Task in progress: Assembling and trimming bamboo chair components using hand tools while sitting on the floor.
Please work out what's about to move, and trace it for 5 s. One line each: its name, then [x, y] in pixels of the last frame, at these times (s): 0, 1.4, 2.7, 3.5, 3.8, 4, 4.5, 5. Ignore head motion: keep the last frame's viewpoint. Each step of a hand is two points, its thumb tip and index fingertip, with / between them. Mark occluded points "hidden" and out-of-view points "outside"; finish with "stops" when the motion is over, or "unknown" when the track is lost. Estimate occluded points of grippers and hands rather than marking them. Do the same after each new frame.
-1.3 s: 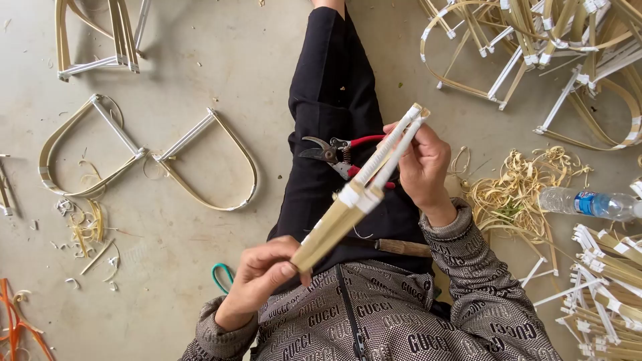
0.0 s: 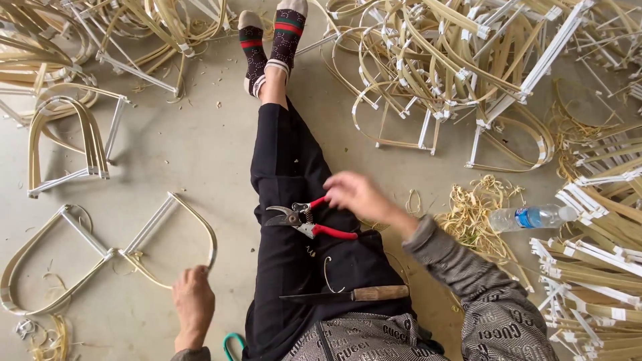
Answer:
U-shaped bamboo frame with white crossbar: [173, 241] [298, 220] [297, 215] [337, 217] [354, 224] [315, 189] [263, 208] [238, 297]
left hand: [205, 274]/[205, 269] [248, 299]/[263, 284] [250, 302]/[262, 287] [283, 296]/[293, 287] [316, 294]/[320, 280] [260, 260]/[258, 238] [232, 247]/[224, 219] [238, 238]/[237, 219]
right hand: [333, 192]/[327, 185] [337, 177]/[326, 168] [344, 211]/[327, 203] [315, 234]/[316, 216] [318, 222]/[323, 208] [328, 218]/[333, 202] [313, 285]/[317, 259] [298, 337]/[283, 302]

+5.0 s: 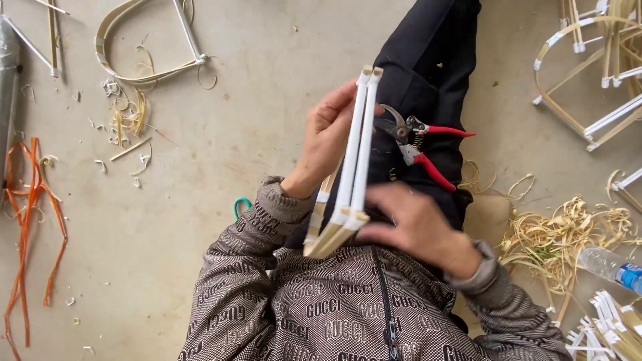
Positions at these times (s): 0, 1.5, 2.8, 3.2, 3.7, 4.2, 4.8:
U-shaped bamboo frame with white crossbar: [343, 170] [343, 252] [383, 201] [354, 204] [364, 255] [359, 256] [355, 249]
red-handled pruning shears: [416, 140] [429, 186] [442, 151] [460, 174] [510, 202] [480, 204] [507, 189]
left hand: [357, 101]/[366, 77] [389, 170]/[409, 152] [423, 148]/[445, 107] [412, 153]/[427, 130] [416, 173]/[433, 165] [416, 177]/[432, 173] [410, 170]/[427, 167]
right hand: [361, 234]/[362, 195] [432, 205]/[439, 152] [405, 158]/[402, 152] [422, 180]/[425, 160] [468, 204]/[471, 180] [459, 209]/[459, 188] [456, 203]/[452, 187]

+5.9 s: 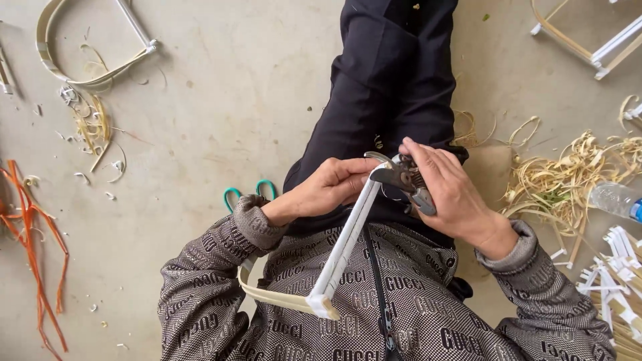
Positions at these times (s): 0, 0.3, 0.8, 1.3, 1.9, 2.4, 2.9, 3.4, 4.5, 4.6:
U-shaped bamboo frame with white crossbar: [313, 256] [313, 257] [362, 156] [408, 92] [454, 51] [439, 116] [515, 123] [537, 118] [364, 93] [355, 89]
red-handled pruning shears: [409, 180] [406, 175] [402, 143] [393, 119] stops
left hand: [371, 180]/[392, 167] [372, 176]/[392, 168] [314, 85]/[326, 58] [306, 81]/[321, 18] [361, 111]/[365, 54] [383, 107]/[398, 81] [403, 126]/[427, 98] [411, 141]/[428, 98] [382, 112]/[386, 95] [362, 120]/[364, 108]
right hand: [409, 188]/[408, 139] [412, 177]/[415, 157] [382, 168]/[407, 105] [491, 88]/[455, 73] [517, 96]/[536, 54] [459, 209]/[460, 180] [522, 233]/[525, 191] [516, 242]/[539, 206] [383, 174]/[395, 153] [368, 196]/[375, 168]

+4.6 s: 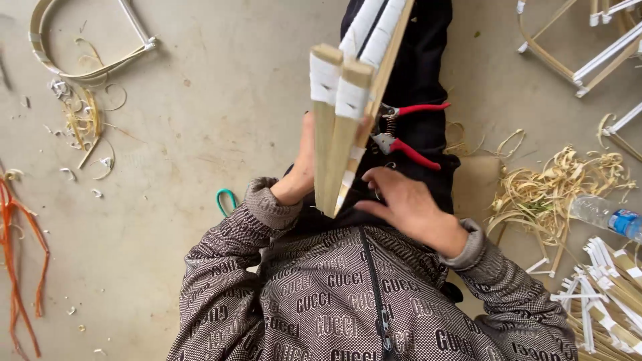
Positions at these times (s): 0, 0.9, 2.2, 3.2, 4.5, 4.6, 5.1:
U-shaped bamboo frame with white crossbar: [353, 100] [428, 143] [500, 144] [393, 84] hidden hidden hidden
U-shaped bamboo frame with white crossbar: [88, 32] [88, 32] [88, 32] [88, 32] [88, 32] [81, 2] [89, 13]
wooden-handled knife: [409, 225] [409, 220] [398, 207] stops
left hand: [359, 131]/[360, 119] [352, 130]/[363, 111] [357, 197]/[365, 194] [329, 140]/[334, 115] [148, 72]/[128, 38] [146, 76]/[134, 37] [67, 19]/[68, 8]
right hand: [361, 205]/[369, 177] [362, 170]/[351, 147] [408, 150]/[397, 130] [461, 130]/[439, 142] [392, 144]/[408, 96] [386, 154]/[398, 97] [394, 132]/[395, 97]

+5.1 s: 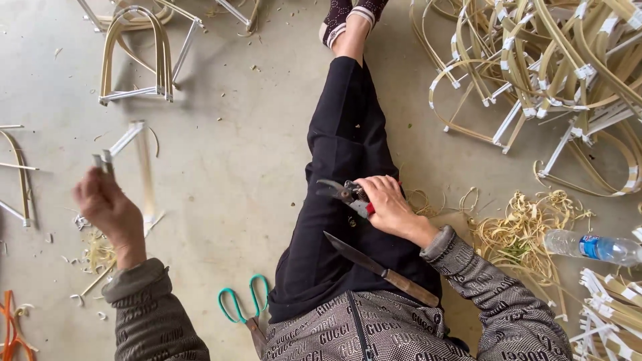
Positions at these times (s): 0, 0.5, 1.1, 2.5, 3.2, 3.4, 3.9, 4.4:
U-shaped bamboo frame with white crossbar: [125, 180] [251, 236] [293, 290] [306, 311] [311, 295] [313, 295] [308, 288] [304, 285]
red-handled pruning shears: [356, 199] [402, 190] [413, 193] [390, 225] [405, 228] [390, 228] [406, 217] [376, 237]
left hand: [105, 176]/[106, 169] [253, 174]/[261, 157] [317, 213]/[327, 207] [342, 226]/[353, 218] [342, 223]/[354, 214] [343, 222]/[358, 217] [339, 221]/[351, 213] [340, 229]/[353, 214]
right hand: [364, 206]/[356, 179] [384, 201]/[383, 186] [388, 196]/[394, 177] [378, 228]/[371, 211] [388, 235]/[380, 220] [382, 232]/[375, 216] [386, 227]/[381, 205] [377, 243]/[367, 202]

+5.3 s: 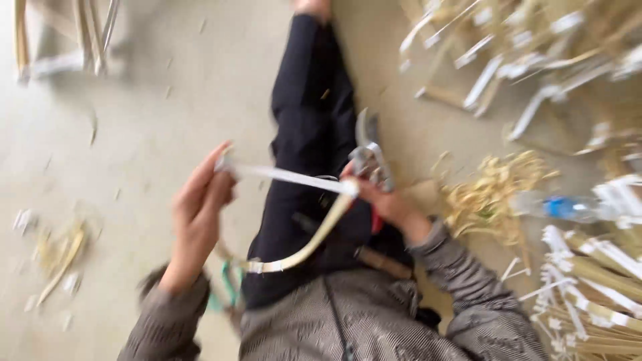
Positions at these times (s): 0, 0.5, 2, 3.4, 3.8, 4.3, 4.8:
U-shaped bamboo frame with white crossbar: [281, 213] [312, 222] [299, 284] [218, 218] [275, 159] [399, 162] [382, 151]
red-handled pruning shears: [371, 170] [363, 170] [418, 178] [355, 164] [331, 172] stops
left hand: [225, 178]/[224, 148] [277, 233]/[301, 201] [321, 204]/[335, 195] [253, 158]/[270, 155] [182, 161]/[164, 138] [315, 226]/[334, 198] [339, 241]/[348, 238]
right hand: [354, 187]/[344, 181] [335, 185]/[337, 161] [391, 182]/[397, 157] [343, 186]/[356, 143] [350, 206]/[330, 169] [380, 166]/[380, 143] [366, 161]/[364, 145]

